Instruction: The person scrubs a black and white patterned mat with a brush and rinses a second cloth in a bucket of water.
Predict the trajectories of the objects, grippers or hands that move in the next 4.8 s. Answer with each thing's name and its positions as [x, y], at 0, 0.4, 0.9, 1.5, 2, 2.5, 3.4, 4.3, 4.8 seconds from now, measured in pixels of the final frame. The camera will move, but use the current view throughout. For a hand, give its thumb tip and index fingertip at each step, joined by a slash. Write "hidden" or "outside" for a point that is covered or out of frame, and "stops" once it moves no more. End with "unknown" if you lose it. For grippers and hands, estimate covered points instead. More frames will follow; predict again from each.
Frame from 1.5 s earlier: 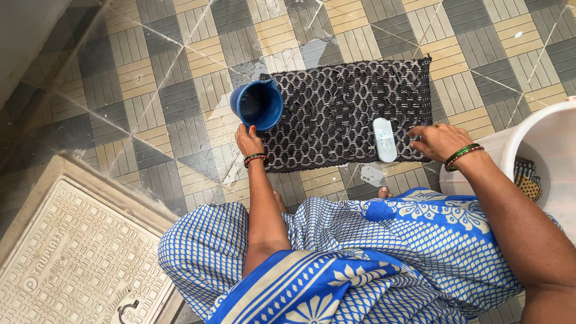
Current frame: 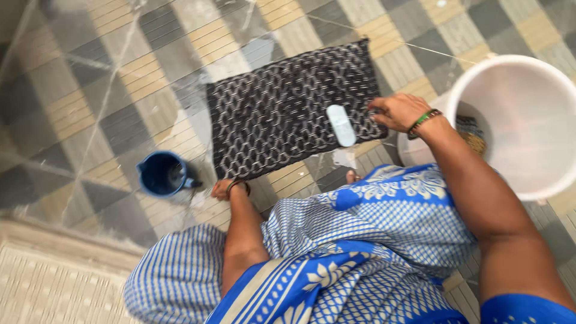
dark multicolored striped cloth: [470, 135] [470, 135] [433, 125] [431, 130] [485, 93] [446, 120] [449, 116] [426, 130] [464, 109]
left hand: [210, 191]/[214, 191] [234, 169]/[236, 170] [247, 163]/[246, 163] [267, 159]/[266, 158] [256, 147]/[254, 145] [256, 153]/[254, 150] [265, 149]/[264, 147] [248, 161]/[247, 158] [252, 161]/[252, 159]
right hand: [374, 119]/[371, 107] [442, 67]/[443, 56] [451, 93]/[456, 89] [415, 152]/[418, 128] [532, 80]/[522, 58] [470, 119]/[463, 103] [559, 65]/[557, 62] [436, 100]/[434, 98] unknown

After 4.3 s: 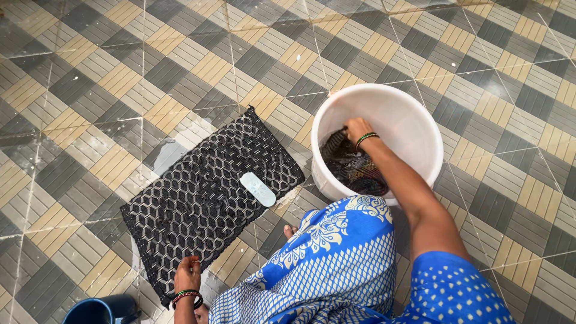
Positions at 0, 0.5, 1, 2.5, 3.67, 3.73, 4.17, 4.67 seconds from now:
dark multicolored striped cloth: [351, 162] [370, 148] [408, 118] [416, 82] [345, 157] [345, 156] [365, 134] [389, 112]
left hand: [197, 260]/[196, 256] [203, 257]/[202, 253] [207, 256]/[206, 253] [207, 249]/[206, 246] [206, 259]/[203, 257] stops

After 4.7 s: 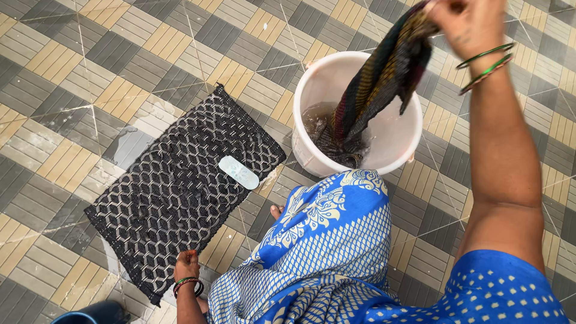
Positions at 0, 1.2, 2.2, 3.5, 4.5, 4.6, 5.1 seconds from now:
dark multicolored striped cloth: [380, 81] [345, 131] [350, 145] stops
left hand: [196, 249]/[195, 249] [198, 235]/[197, 234] [195, 233]/[194, 232] [199, 244]/[198, 241] [198, 250]/[200, 244] [198, 251]/[202, 246] [197, 254]/[202, 247]
right hand: [412, 28]/[420, 27] [331, 114]/[333, 111] [260, 177]/[254, 168] [268, 172]/[263, 165] [274, 173]/[270, 163] stops

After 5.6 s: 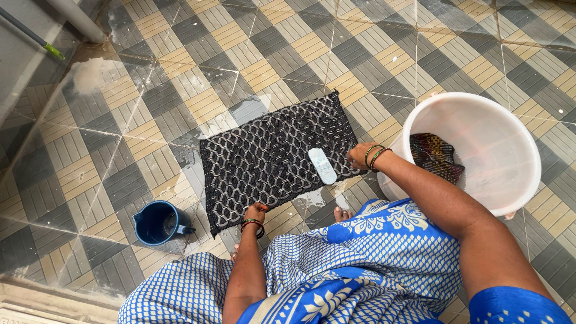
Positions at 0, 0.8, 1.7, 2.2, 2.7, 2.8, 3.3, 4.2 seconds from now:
pale blue scrub brush: [322, 167] [322, 167] [322, 167] [322, 167] [325, 161] [318, 163] [299, 170] [271, 209]
left hand: [263, 211]/[267, 208] [264, 212]/[267, 210] [263, 213]/[266, 211] [249, 218]/[237, 211] [258, 232]/[222, 221] [258, 235]/[221, 224] [261, 242]/[224, 230] [265, 244]/[229, 232]
right hand: [353, 168]/[351, 161] [352, 168]/[349, 161] [354, 176]/[354, 171] [359, 188]/[359, 182] [331, 174]/[342, 163] [328, 178]/[336, 165] [315, 193]/[317, 172] [298, 220]/[286, 207]

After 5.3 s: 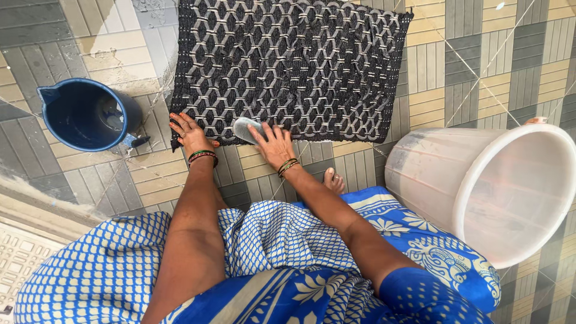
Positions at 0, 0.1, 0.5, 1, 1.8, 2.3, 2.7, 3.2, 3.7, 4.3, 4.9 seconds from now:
pale blue scrub brush: [252, 131] [285, 125] [276, 124] [371, 122] [393, 94] [433, 87] [340, 82] [293, 109] [285, 119] [231, 107] [274, 44]
left hand: [220, 144]/[179, 113] [219, 147]/[179, 115] [222, 147]/[181, 115] [224, 149]/[184, 116] [226, 152]/[188, 121] [226, 150]/[189, 117] [224, 151]/[186, 118] [225, 150]/[188, 117] [221, 147]/[188, 115] [220, 150]/[184, 119] [219, 154]/[184, 121]
right hand: [266, 143]/[265, 122] [291, 139]/[291, 119] [279, 140]/[283, 121] [357, 129]/[379, 117] [380, 104]/[399, 91] [410, 93]/[433, 81] [337, 109]/[335, 93] [296, 131]/[295, 112] [291, 139]/[289, 119] [249, 125]/[234, 110] [282, 65]/[277, 52]

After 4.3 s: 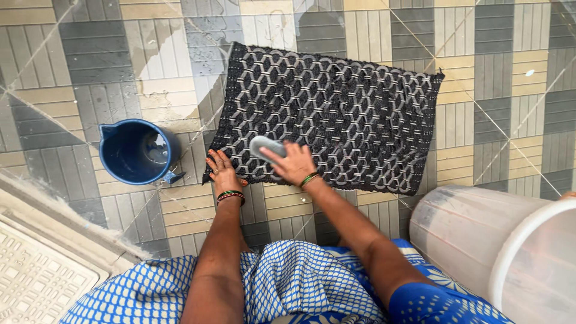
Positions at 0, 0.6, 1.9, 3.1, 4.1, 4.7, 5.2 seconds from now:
pale blue scrub brush: [269, 149] [317, 95] [290, 84] [330, 107] [448, 106] [316, 136] [264, 156]
right hand: [278, 162]/[266, 147] [315, 108]/[312, 97] [288, 100]/[286, 84] [332, 123]/[322, 111] [433, 115]/[450, 100] [316, 154]/[319, 135] [273, 168]/[269, 148]

